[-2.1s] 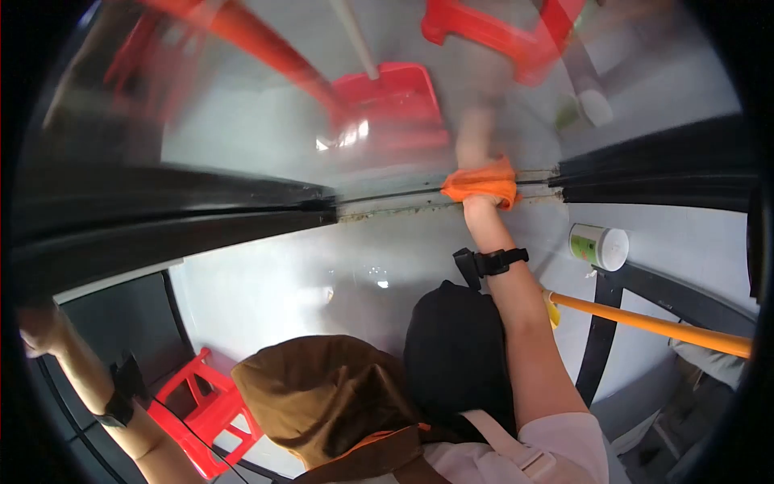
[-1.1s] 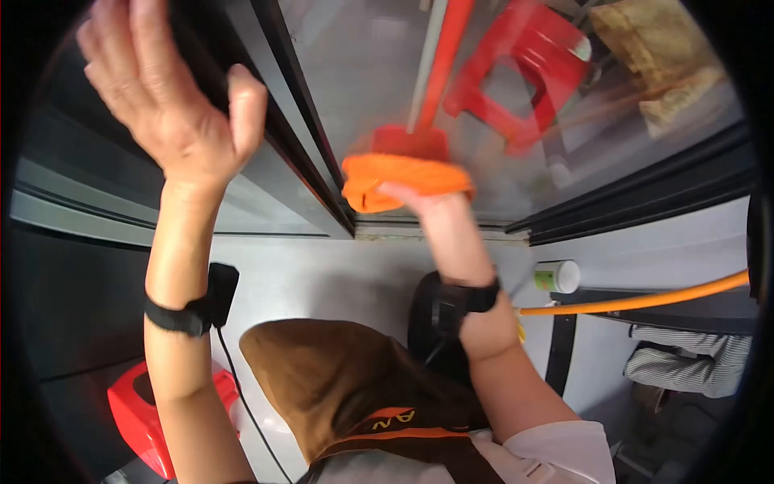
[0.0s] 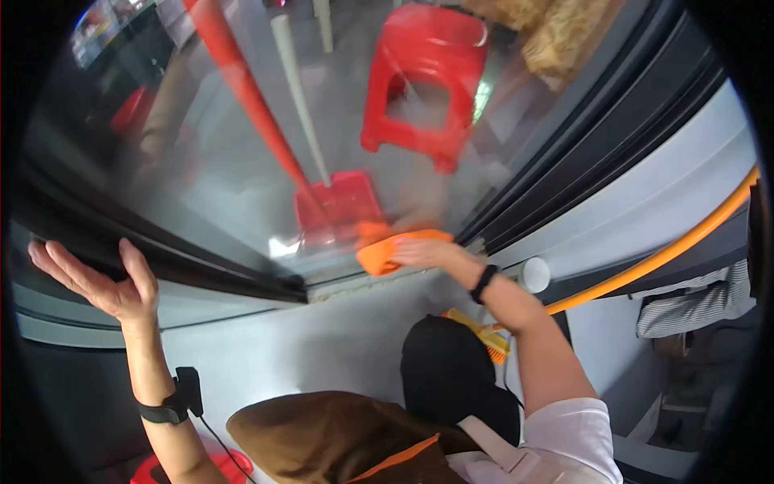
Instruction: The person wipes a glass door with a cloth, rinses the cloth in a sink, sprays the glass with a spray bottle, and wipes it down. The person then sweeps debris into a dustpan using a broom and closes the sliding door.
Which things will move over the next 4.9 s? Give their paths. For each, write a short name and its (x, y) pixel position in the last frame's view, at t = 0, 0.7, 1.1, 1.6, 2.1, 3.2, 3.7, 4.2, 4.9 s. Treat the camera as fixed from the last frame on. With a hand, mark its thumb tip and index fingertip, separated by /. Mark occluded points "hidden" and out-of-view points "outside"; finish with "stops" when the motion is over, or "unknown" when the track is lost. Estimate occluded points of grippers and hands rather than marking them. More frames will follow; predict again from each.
orange cloth: (393, 252) (455, 202) hidden hidden hidden (679, 113) (661, 89) hidden hidden
dark-framed sliding glass door: (351, 133) (351, 133) (351, 133) (351, 133) (351, 133) (351, 133) outside (258, 11) hidden
left hand: (116, 229)/(46, 235) (100, 235)/(35, 231) (106, 237)/(42, 224) (105, 238)/(44, 226) (100, 234)/(45, 226) unknown
right hand: (413, 257)/(397, 253) (447, 187)/(439, 169) unknown

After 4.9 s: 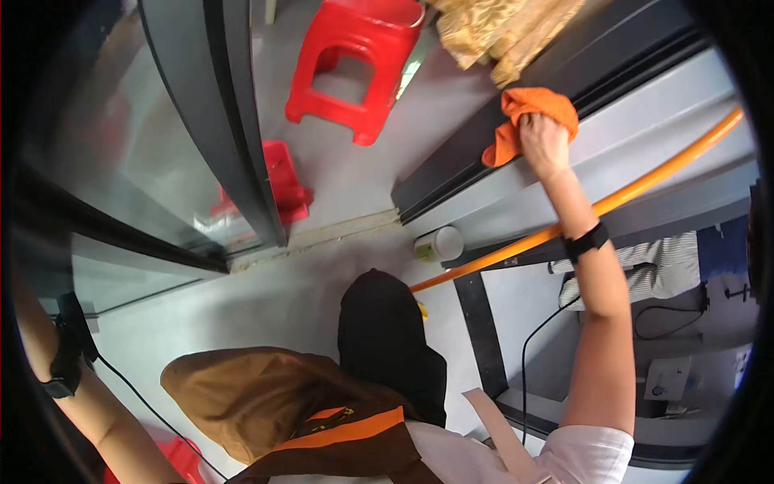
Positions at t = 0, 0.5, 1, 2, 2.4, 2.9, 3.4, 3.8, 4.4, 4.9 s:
orange cloth: hidden hidden (471, 183) (500, 104) (562, 63) (650, 26) hidden hidden hidden hidden
red broom: (224, 203) (224, 203) (224, 203) (224, 203) (224, 203) (63, 315) (437, 1) (541, 29) (579, 19) (539, 11)

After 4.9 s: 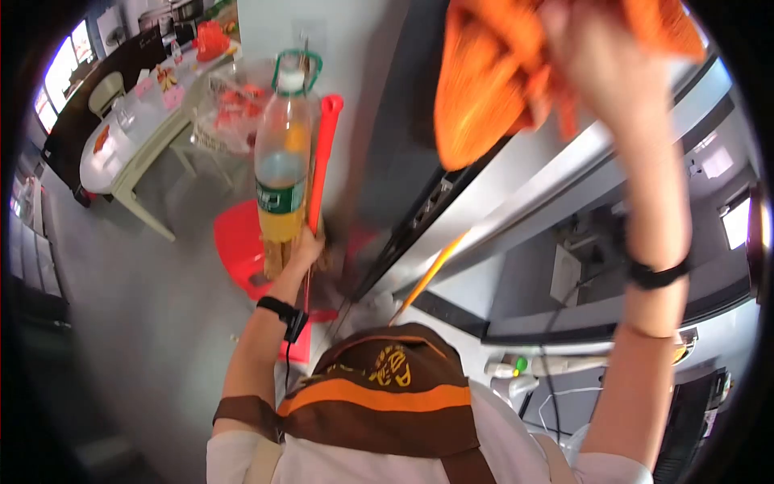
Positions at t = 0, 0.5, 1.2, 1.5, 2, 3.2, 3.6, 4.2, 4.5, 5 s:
orange cloth: (520, 67) (511, 139) (366, 244) (384, 206) (354, 384) (351, 403) (360, 377) (363, 364) (387, 342) (409, 317)
red broom: (316, 212) (311, 224) (304, 280) stops
orange-yellow long-handled scrub brush: (426, 278) (426, 278) (426, 278) (426, 278) (426, 278) (394, 357) (389, 333) (403, 325) (422, 316) (438, 271)
left hand: (320, 233)/(308, 222) (313, 252)/(300, 242) (319, 396)/(308, 388) (329, 409)/(321, 401) (339, 364)/(345, 360) (363, 377)/(356, 377) (366, 349)/(362, 351) (379, 337)/(376, 340) (407, 322)/(403, 324) (424, 290)/(412, 288)
right hand: outside (465, 144)/(476, 107) (377, 253)/(377, 251) (373, 218)/(363, 201) (358, 376)/(353, 372) (404, 351)/(412, 349) (400, 313)/(410, 310) (432, 294)/(439, 295) (470, 286)/(480, 288) (454, 245)/(448, 239)

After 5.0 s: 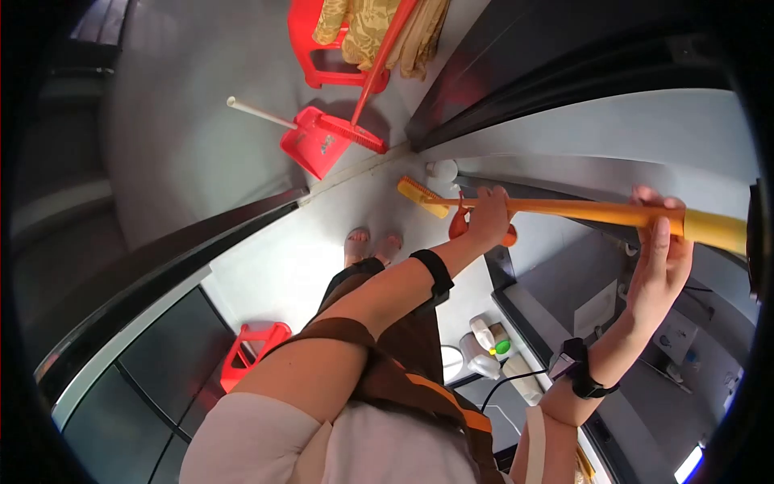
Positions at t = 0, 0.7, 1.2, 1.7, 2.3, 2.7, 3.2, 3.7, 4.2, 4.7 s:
orange cloth: (466, 225) (373, 173) (337, 147) (374, 202) (394, 277) (397, 289) (397, 284) (403, 226) (389, 241) (412, 249)
red broom: (381, 58) (379, 10) (451, 131) (435, 264) (435, 320) (441, 339) (440, 328) (540, 256) (473, 319) (475, 320)
orange-yellow long-handled scrub brush: (568, 209) (509, 176) (509, 176) (509, 176) (509, 176) (509, 176) (509, 176) (595, 230) (557, 188) (557, 188)
left hand: (513, 209)/(501, 194) (372, 140)/(364, 126) (386, 127)/(374, 105) (420, 195)/(408, 196) (420, 261)/(412, 257) (415, 277)/(418, 269) (413, 263)/(416, 257) (424, 200)/(416, 199) (412, 220)/(401, 219) (426, 238)/(429, 233)
right hand: (669, 215)/(664, 193) outside (408, 2)/(411, 47) (478, 431)/(473, 442) (502, 483)/outside (501, 483)/outside outside/(508, 481) (552, 188)/(539, 204) (556, 207)/(585, 201) outside

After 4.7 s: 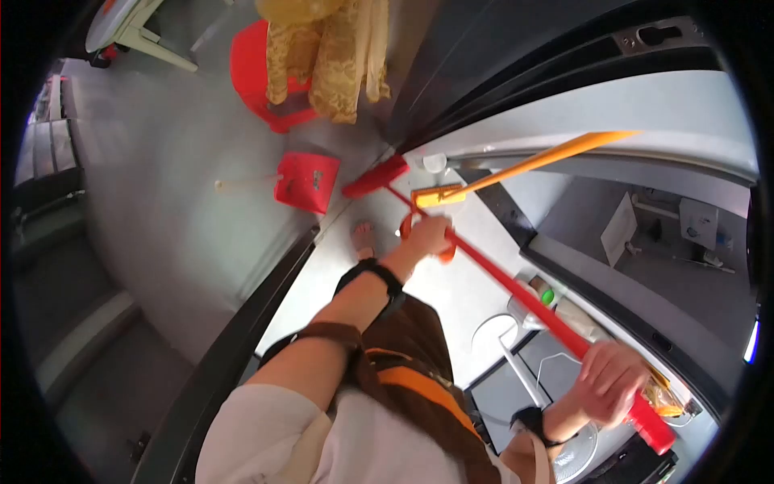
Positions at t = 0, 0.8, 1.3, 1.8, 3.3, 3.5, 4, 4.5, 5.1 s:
orange cloth: (438, 248) (420, 284) (423, 283) (419, 273) (414, 233) (423, 305) (421, 324) (416, 321) (373, 286)
red broom: (514, 288) (494, 321) (493, 318) (474, 289) (498, 313) (500, 343) (480, 360) (457, 362) (440, 361)
left hand: (446, 234)/(447, 229) (436, 261)/(436, 256) (435, 257)/(435, 252) (431, 243)/(429, 237) (446, 257)/(449, 251) (450, 290)/(450, 283) (435, 299)/(433, 294) (420, 302)/(417, 298) (407, 291)/(405, 287)
right hand: (631, 390)/(614, 397) (610, 406)/(594, 419) (618, 459)/(612, 448) (621, 443)/(616, 442) (601, 428)/(579, 441) (608, 442)/(587, 456) (547, 473)/(553, 465) (530, 479)/(537, 473) (469, 482)/(479, 476)

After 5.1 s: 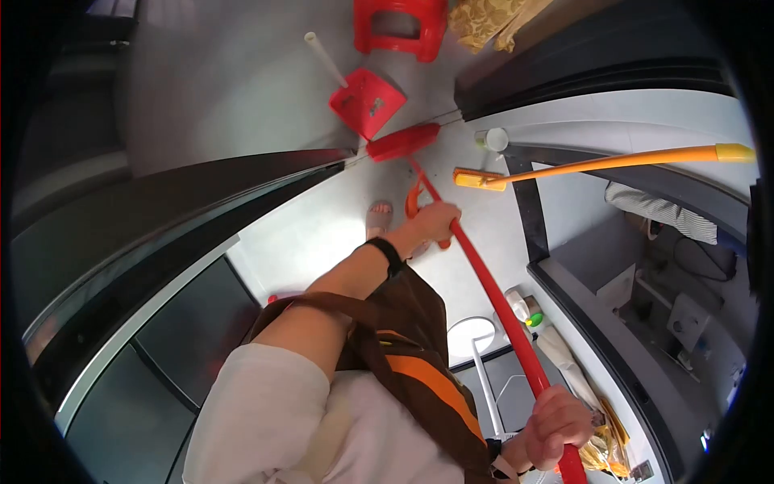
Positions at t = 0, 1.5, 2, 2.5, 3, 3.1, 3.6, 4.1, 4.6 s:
orange cloth: (420, 209) (519, 328) (439, 472) hidden hidden hidden hidden hidden hidden
red broom: (496, 296) (576, 320) (535, 328) (488, 385) (437, 285) (445, 268) (459, 192) (476, 182) (486, 247)
red dustpan with white handle: (366, 103) (366, 103) (366, 103) (366, 103) (366, 103) (366, 103) (368, 102) (362, 112) (387, 208)
left hand: (453, 229)/(452, 224) (552, 319)/(548, 312) (514, 347)/(515, 332) (481, 379)/(489, 368) (410, 64)/(407, 44) (356, 19)/(346, 1) (339, 40)/(320, 25) (384, 142)/(377, 135) (335, 320)/(331, 320)
right hand: (552, 438)/(544, 439) (511, 339)/(525, 308) (438, 480)/(435, 475) (456, 441)/(464, 434) (437, 360)/(443, 350) (444, 355)/(446, 347) (465, 244)/(460, 260) (489, 226)/(493, 208) (526, 296)/(523, 273)

